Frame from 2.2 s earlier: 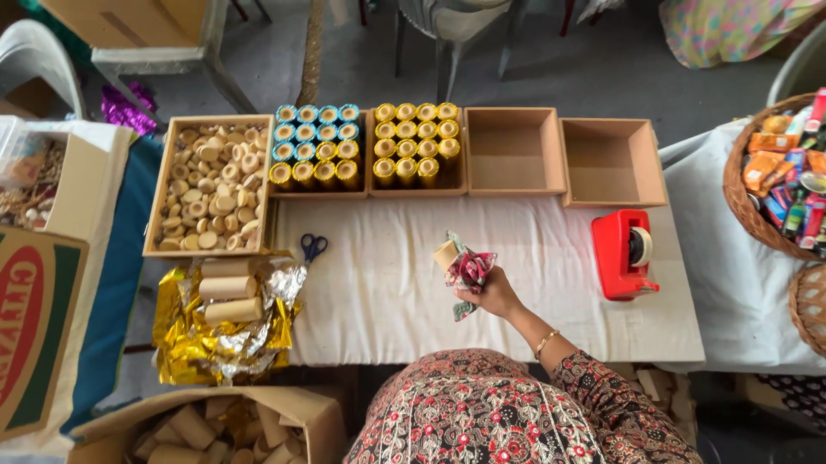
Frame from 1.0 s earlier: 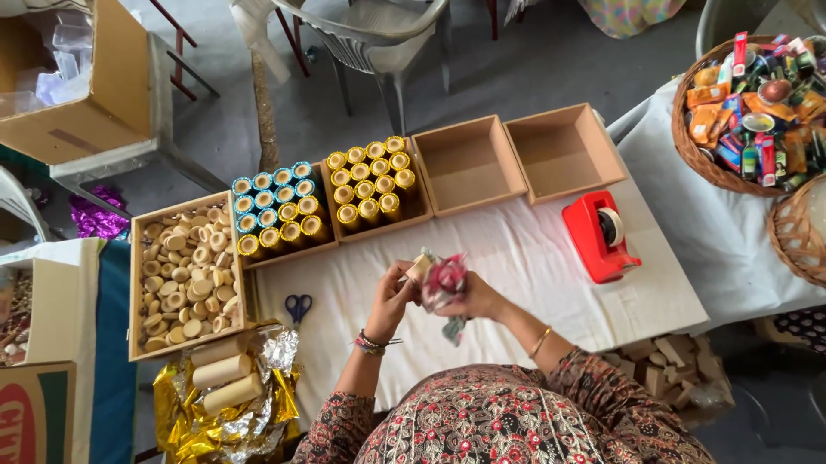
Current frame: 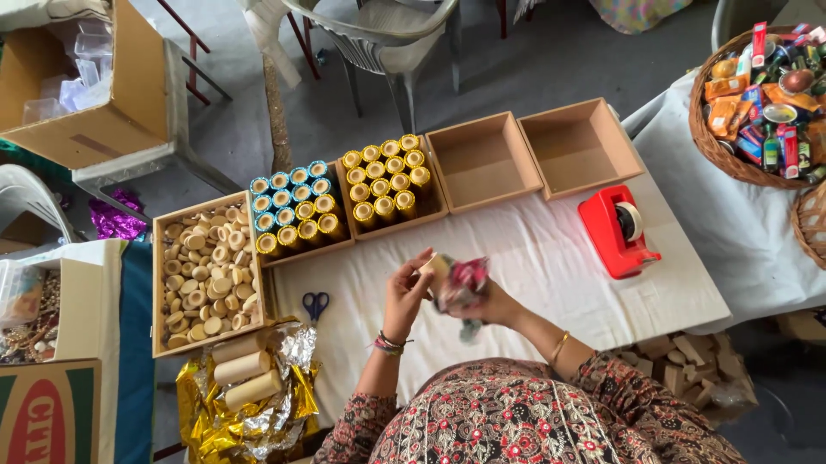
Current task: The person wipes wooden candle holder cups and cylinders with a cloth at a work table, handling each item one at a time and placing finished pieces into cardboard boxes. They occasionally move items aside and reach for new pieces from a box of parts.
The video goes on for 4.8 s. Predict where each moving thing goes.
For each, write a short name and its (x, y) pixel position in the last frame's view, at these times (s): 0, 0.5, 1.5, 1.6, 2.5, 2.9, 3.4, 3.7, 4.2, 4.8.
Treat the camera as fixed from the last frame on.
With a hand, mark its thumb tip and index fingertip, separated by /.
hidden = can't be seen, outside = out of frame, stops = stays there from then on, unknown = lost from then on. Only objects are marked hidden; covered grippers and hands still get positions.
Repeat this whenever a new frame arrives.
plain wooden cylinder: (435, 271) (452, 266) (451, 279) (439, 283) (404, 308) (419, 307) (430, 305) (430, 291) (423, 278) (421, 287)
red floral cloth: (465, 284) (482, 268) (493, 272) (483, 282) (451, 293) (466, 304) (461, 308) (471, 281) (467, 278) (454, 299)
left hand: (427, 271)/(432, 268) (460, 300)/(456, 291) (448, 296)/(441, 276) (426, 286)/(421, 274) (405, 300)/(405, 296) (396, 306)/(408, 310) (407, 301)/(417, 309) (418, 296)/(418, 291) (407, 285)/(408, 282) (397, 284)/(411, 291)
right hand: (456, 308)/(449, 282) (473, 263)/(465, 262) (473, 269)/(468, 263) (462, 284)/(462, 277) (438, 313)/(446, 304) (449, 313)/(455, 292) (449, 312)/(456, 296) (449, 288)/(452, 284) (443, 288)/(450, 279) (440, 302)/(455, 295)

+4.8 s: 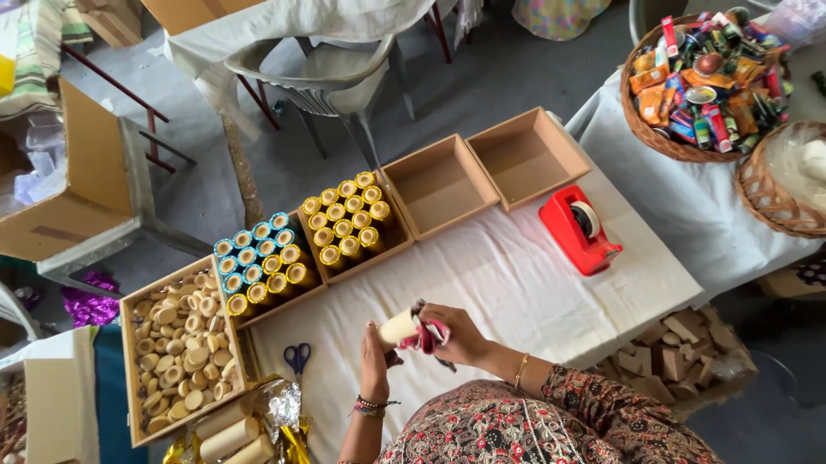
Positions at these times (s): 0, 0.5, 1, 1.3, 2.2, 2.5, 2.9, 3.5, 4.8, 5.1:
plain wooden cylinder: (399, 327) (396, 322) (399, 318) (409, 314) (413, 316) (411, 319) (412, 313) (407, 323) (392, 299) (384, 301)
red floral cloth: (427, 335) (428, 326) (435, 316) (443, 311) (433, 326) (445, 310) (445, 305) (425, 333) (420, 306) (414, 338)
left hand: (374, 329)/(390, 333) (380, 326)/(382, 320) (384, 320)/(387, 312) (391, 319)/(395, 317) (387, 327)/(404, 333) (402, 327)/(400, 322) (400, 324)/(403, 321) (384, 329)/(403, 334) (384, 303)/(378, 287) (375, 300)/(375, 293)
right hand: (414, 341)/(428, 331) (410, 332)/(416, 316) (418, 315)/(427, 315) (415, 323)/(423, 311) (415, 331)/(422, 317) (427, 318)/(429, 310) (417, 317)/(425, 306) (412, 336)/(422, 324) (408, 311)/(404, 306) (409, 354)/(392, 309)

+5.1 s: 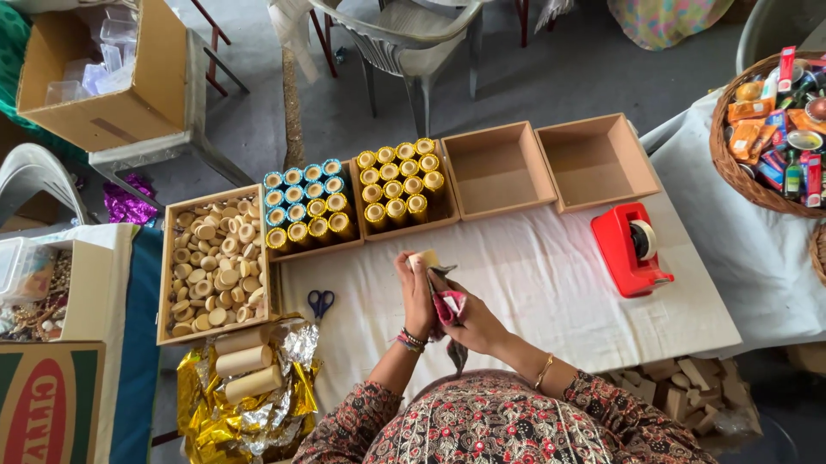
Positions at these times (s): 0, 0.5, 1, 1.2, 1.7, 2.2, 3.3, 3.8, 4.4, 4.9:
plain wooden cylinder: (423, 263) (425, 271) (429, 265) (426, 274) (433, 273) (440, 271) (442, 304) (446, 284) (447, 281) (458, 276)
red floral cloth: (448, 305) (449, 304) (450, 290) (453, 294) (452, 298) (470, 299) (477, 294) (495, 268) (490, 282) (494, 280)
left hand: (415, 260)/(415, 253) (425, 265)/(429, 262) (429, 272)/(427, 269) (433, 275)/(429, 276) (431, 278)/(431, 266) (439, 280)/(436, 273) (443, 285)/(443, 261) (463, 300)/(450, 269) (441, 289)/(433, 273) (449, 292)/(444, 277)
right hand: (439, 320)/(433, 272) (437, 330)/(441, 259) (454, 314)/(455, 261) (456, 316)/(448, 258) (452, 326)/(442, 273) (461, 318)/(455, 284) (456, 302)/(457, 279) (488, 256)/(484, 246) (468, 280)/(469, 277) (476, 276)/(480, 273)

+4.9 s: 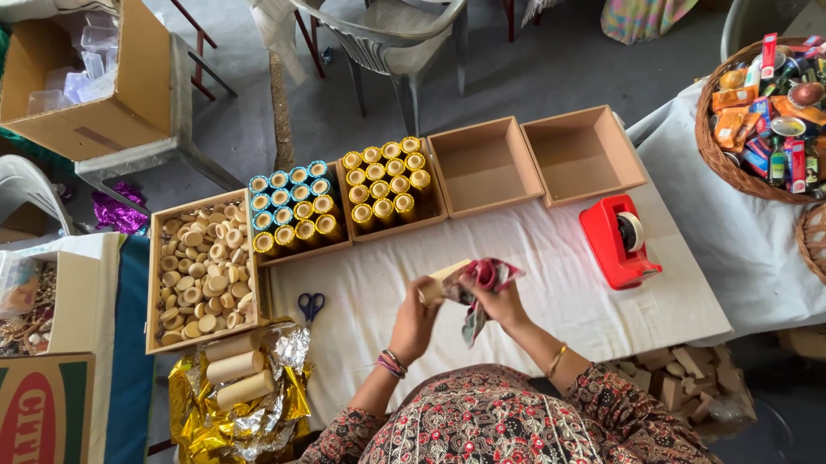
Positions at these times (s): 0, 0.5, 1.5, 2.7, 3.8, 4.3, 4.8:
plain wooden cylinder: (445, 280) (442, 289) (446, 292) (438, 286) (441, 288) (461, 293) (450, 263)
red floral cloth: (481, 282) (480, 280) (488, 281) (470, 297) (482, 304) (494, 301) (490, 305)
left hand: (436, 296)/(431, 281) (442, 295)/(433, 277) (447, 301)/(438, 280) (410, 289)/(430, 302) (413, 283)/(424, 284) (441, 291)/(444, 289) (444, 272)/(437, 253)
right hand: (463, 278)/(467, 275) (463, 274)/(463, 272) (471, 274)/(473, 276) (452, 301)/(462, 288) (465, 302)/(467, 284) (473, 302)/(478, 281) (472, 299)/(473, 262)

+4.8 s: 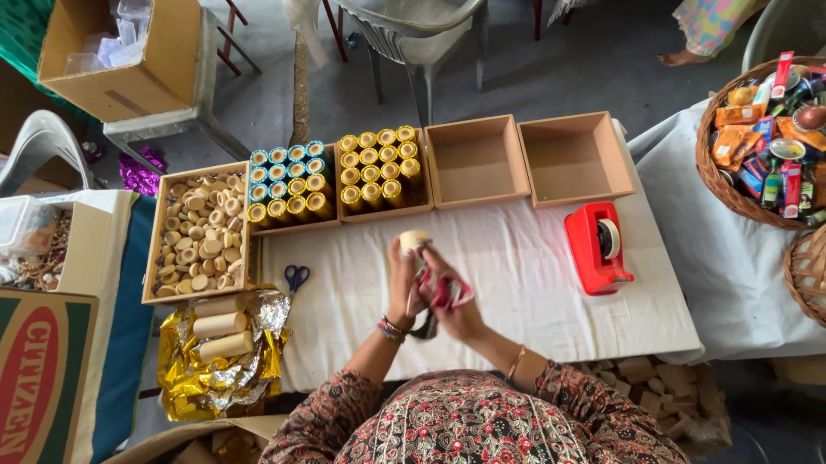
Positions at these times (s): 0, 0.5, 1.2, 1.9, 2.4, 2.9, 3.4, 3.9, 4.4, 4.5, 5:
plain wooden cylinder: (414, 247) (436, 284) (403, 264) (376, 249) (381, 255) (391, 262) (390, 242) stops
red floral cloth: (441, 290) (474, 274) (435, 277) (465, 264) (468, 240) (482, 229) (452, 273) (439, 257) (437, 263) (438, 274) (435, 256)
left hand: (410, 256)/(409, 238) (428, 273)/(417, 276) (414, 271)/(414, 272) (359, 253)/(369, 262) (359, 262)/(367, 272) (381, 268)/(372, 269) (439, 256)/(446, 263) (422, 250)/(423, 239) (439, 255)/(434, 212) (434, 250)/(426, 202) (375, 229)/(375, 219)
right hand: (425, 282)/(430, 247) (459, 261)/(458, 256) (423, 292)/(425, 263) (468, 285)/(463, 240) (492, 238)/(493, 231) (492, 235)/(497, 223) (481, 249)/(475, 230) (472, 267)/(465, 263) (463, 260)/(449, 251) (456, 265)/(432, 266) (492, 260)/(501, 231)

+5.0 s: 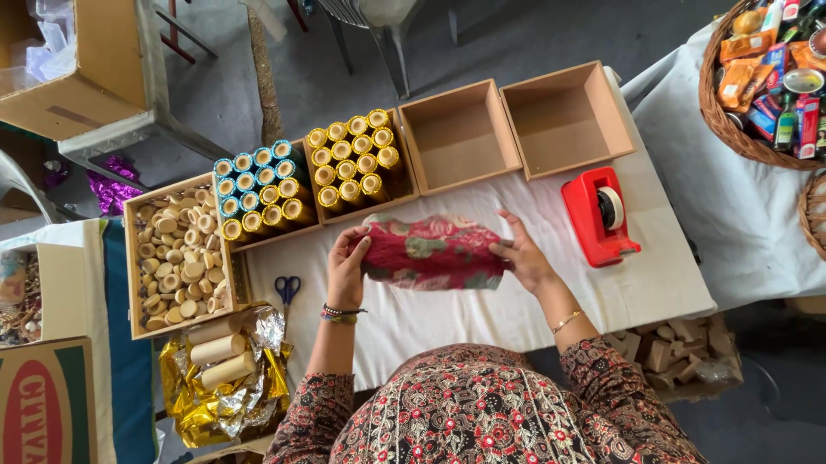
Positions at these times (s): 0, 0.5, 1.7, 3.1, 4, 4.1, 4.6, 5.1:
red floral cloth: (432, 254) (467, 210) (463, 242) (441, 250) (410, 258) (410, 262) (412, 259) (408, 267)
left hand: (366, 238)/(364, 227) (409, 241)/(414, 229) (477, 254)/(467, 231) (427, 263)/(428, 258) (417, 263)/(420, 251) (415, 262)/(419, 250) (394, 252)/(402, 255) (392, 249)/(401, 251)
right hand: (492, 248)/(497, 214) (535, 223)/(533, 210) (485, 246)/(470, 242) (479, 248)/(442, 236) (430, 286)/(420, 248) (432, 290)/(416, 242) (423, 285)/(405, 256) (422, 296)/(407, 256)

